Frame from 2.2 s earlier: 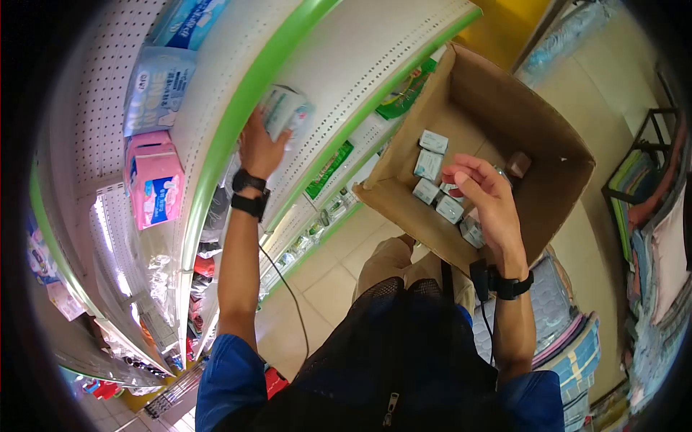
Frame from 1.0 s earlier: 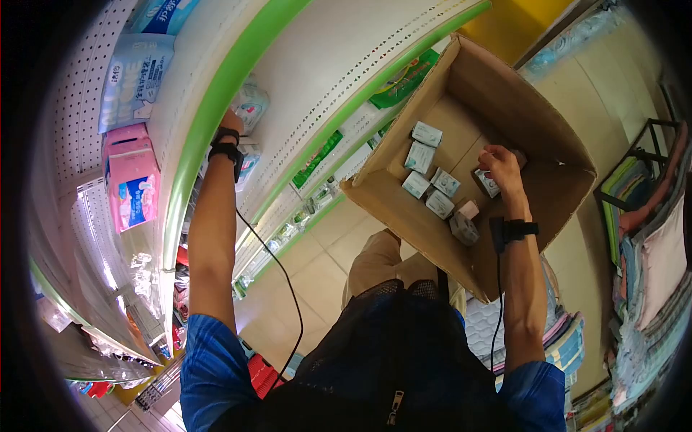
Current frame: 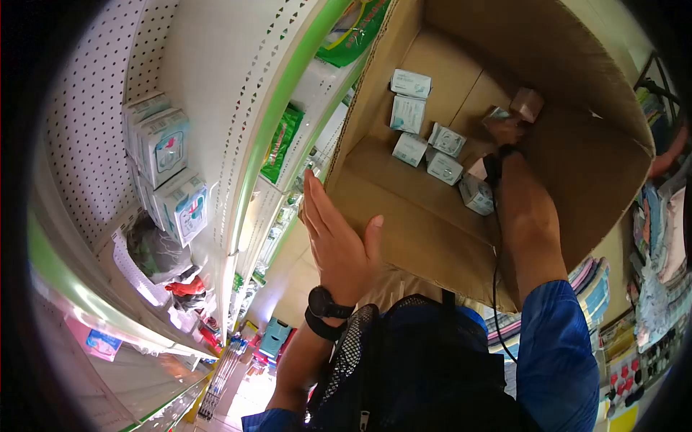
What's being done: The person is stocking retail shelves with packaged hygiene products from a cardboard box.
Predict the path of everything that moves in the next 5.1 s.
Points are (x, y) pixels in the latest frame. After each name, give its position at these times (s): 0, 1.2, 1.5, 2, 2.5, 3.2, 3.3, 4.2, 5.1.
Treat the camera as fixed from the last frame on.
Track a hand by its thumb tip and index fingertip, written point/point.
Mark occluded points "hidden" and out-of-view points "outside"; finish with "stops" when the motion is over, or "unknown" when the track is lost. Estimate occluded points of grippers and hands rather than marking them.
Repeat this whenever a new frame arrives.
white and teal sanitary pad pack: (476, 194) (476, 194) (476, 194) (474, 197) (455, 167) outside outside (260, 365) (264, 358)
white and teal sanitary pad pack: (408, 113) (396, 112) (440, 119) (449, 101) stops
white and teal sanitary pad pack: (496, 119) (484, 130) stops
open brown cardboard box: (484, 135) (484, 135) (484, 135) (484, 135) (484, 135) (484, 135) (484, 135) (469, 183) (474, 174)
left hand: (374, 213)/(313, 175) (375, 210)/(315, 170) (375, 212)/(313, 174) (373, 215)/(314, 180) (372, 215)/(308, 184) outside/(237, 422) outside/(219, 428) (247, 347)/(250, 329) (263, 346)/(265, 323)
right hand: (488, 112)/(509, 113) (398, 104)/(405, 104) (447, 105)/(454, 116) (463, 192)/(469, 167) (454, 159)/(461, 154) outside outside (479, 278)/(489, 274) (530, 273)/(567, 252)

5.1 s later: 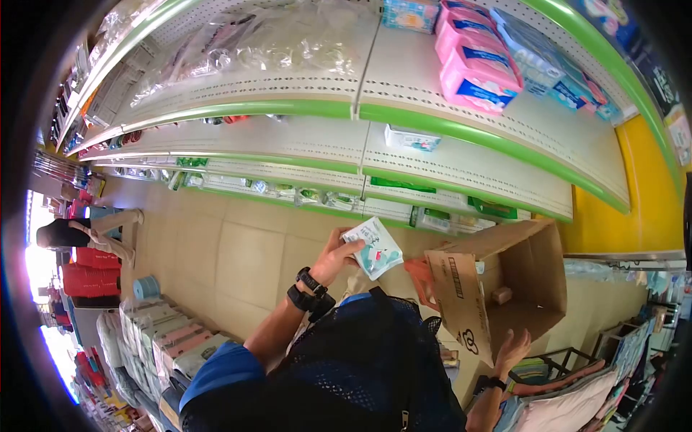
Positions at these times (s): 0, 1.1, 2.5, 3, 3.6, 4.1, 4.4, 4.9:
white and teal sanitary pad pack: (373, 247) (549, 338) (489, 122) (495, 115) (502, 123) stops
open brown cardboard box: (497, 286) (507, 285) (505, 284) (509, 282) (516, 283) stops
left hand: (360, 239)/(358, 230) (508, 316)/(503, 286) (489, 134)/(479, 111) (486, 138)/(487, 116) (506, 165)/(502, 147) (494, 268)/(507, 241) stops
right hand: (504, 330)/(522, 325) (505, 342)/(503, 341) (508, 343)/(507, 344) (509, 343)/(509, 343) (525, 342)/(529, 343) (494, 273)/(502, 269) (472, 257)/(483, 258) (483, 266)/(488, 269)

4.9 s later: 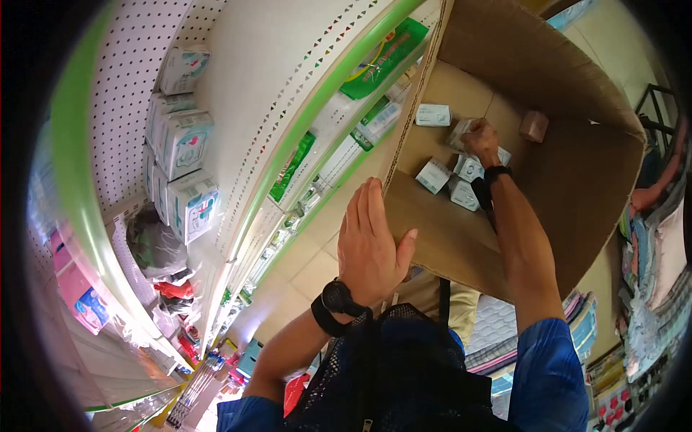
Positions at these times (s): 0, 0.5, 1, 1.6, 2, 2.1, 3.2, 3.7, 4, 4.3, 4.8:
white and teal sanitary pad pack: (466, 134) (490, 156) (480, 234) (462, 243) (313, 150) (214, 94) (194, 80) stops
white and teal sanitary pad pack: (432, 114) (432, 114) (432, 114) (432, 114) (432, 114) (432, 114) (432, 114) (432, 114) (425, 115) (429, 129) (492, 137)
left hand: (409, 228)/(376, 179) (407, 239)/(371, 186) (428, 279)/(431, 178) (425, 273)/(396, 183) (299, 157)/(258, 121) (231, 96)/(185, 71) (305, 107)/(265, 64) (423, 210)/(384, 155) (424, 207)/(385, 153) (425, 207)/(385, 154) (426, 213)/(385, 160)
right hand: (462, 132)/(472, 127) (520, 189)/(532, 160) (522, 227)/(459, 232) (490, 282)/(493, 215) (443, 267)/(437, 232) (474, 261)/(461, 239) (526, 181)/(529, 162) (472, 145)/(481, 120) (442, 119)/(438, 98) (435, 124)/(442, 129) (526, 148)/(498, 146)

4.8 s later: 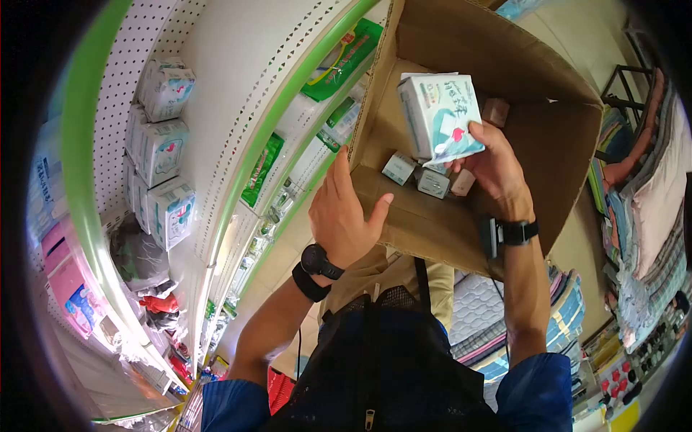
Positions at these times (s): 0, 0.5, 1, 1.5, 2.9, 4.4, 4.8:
white and teal sanitary pad pack: (441, 117) (365, 228) (195, 111) (183, 100) stops
white and teal sanitary pad pack: (454, 144) (454, 144) (454, 144) (454, 144) (443, 120) (233, 44) (181, 36)
left hand: (386, 193)/(342, 146) (354, 230)/(315, 124) (208, 121)/(169, 100) (184, 114)/(163, 96) (380, 198)/(367, 168) (246, 53)/(207, 26) (204, 40)/(176, 25)
right hand: (472, 121)/(448, 124) (404, 230)/(384, 155) (460, 169)/(447, 142) (491, 138)/(487, 137) (452, 124)/(455, 118) (468, 255)/(476, 231) (467, 250)/(470, 235)

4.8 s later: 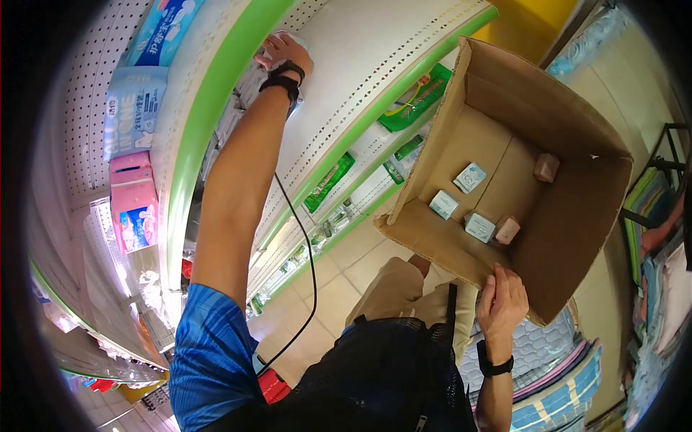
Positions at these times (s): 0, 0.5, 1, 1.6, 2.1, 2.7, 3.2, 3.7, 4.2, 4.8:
white and teal sanitary pad pack: (443, 204) (443, 204) (443, 204) (437, 203) (447, 195) (463, 219) (402, 225) (334, 59) (293, 47) (295, 53)
left hand: (302, 55)/(279, 34) (300, 64)/(287, 57) (326, 62)/(300, 48) (420, 208)/(395, 173) (424, 209)/(402, 175) (411, 228)/(389, 177) (394, 226)/(396, 171) (338, 64)/(321, 39) (292, 57)/(287, 56) (435, 218)/(418, 174)
right hand: (493, 276)/(498, 263) (494, 275)/(499, 262) (485, 283)/(497, 260) (448, 199)/(434, 185) (455, 199)/(455, 185) (489, 258)/(486, 186) (447, 263)/(454, 187) (500, 275)/(505, 235) (529, 232)/(531, 207) (481, 224)/(486, 214)

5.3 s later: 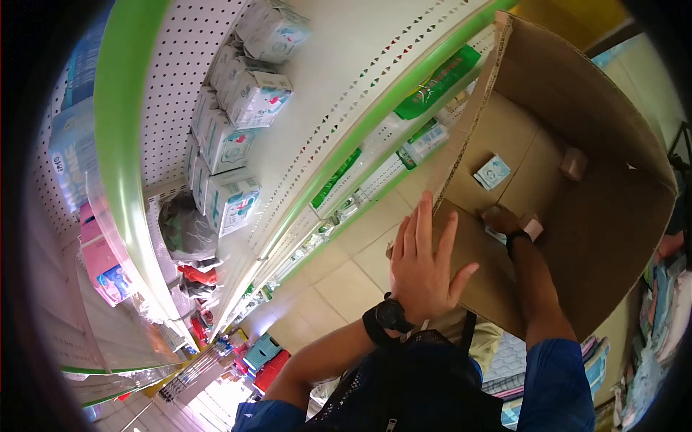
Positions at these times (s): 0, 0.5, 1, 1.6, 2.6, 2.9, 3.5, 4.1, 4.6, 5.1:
white and teal sanitary pad pack: (496, 229) (506, 197) (505, 244) (478, 255) (288, 47) (294, 60) stops
left hand: (473, 260)/(453, 210) (471, 262)/(453, 214) (447, 308)/(464, 212) (464, 306)/(452, 208) (326, 83)/(296, 48) (383, 246)/(366, 221) (389, 326)/(388, 323) (384, 330)/(387, 326) (391, 347)/(389, 344) (392, 341)/(389, 337)
right hand: (481, 212)/(488, 208) (532, 180)/(509, 185) (517, 308)/(539, 221) (494, 356)/(568, 300) (573, 355)/(602, 339) (592, 339)/(616, 326) (600, 290)/(609, 278) (596, 291)/(605, 275) (587, 294)/(589, 288) (591, 282)/(593, 277)

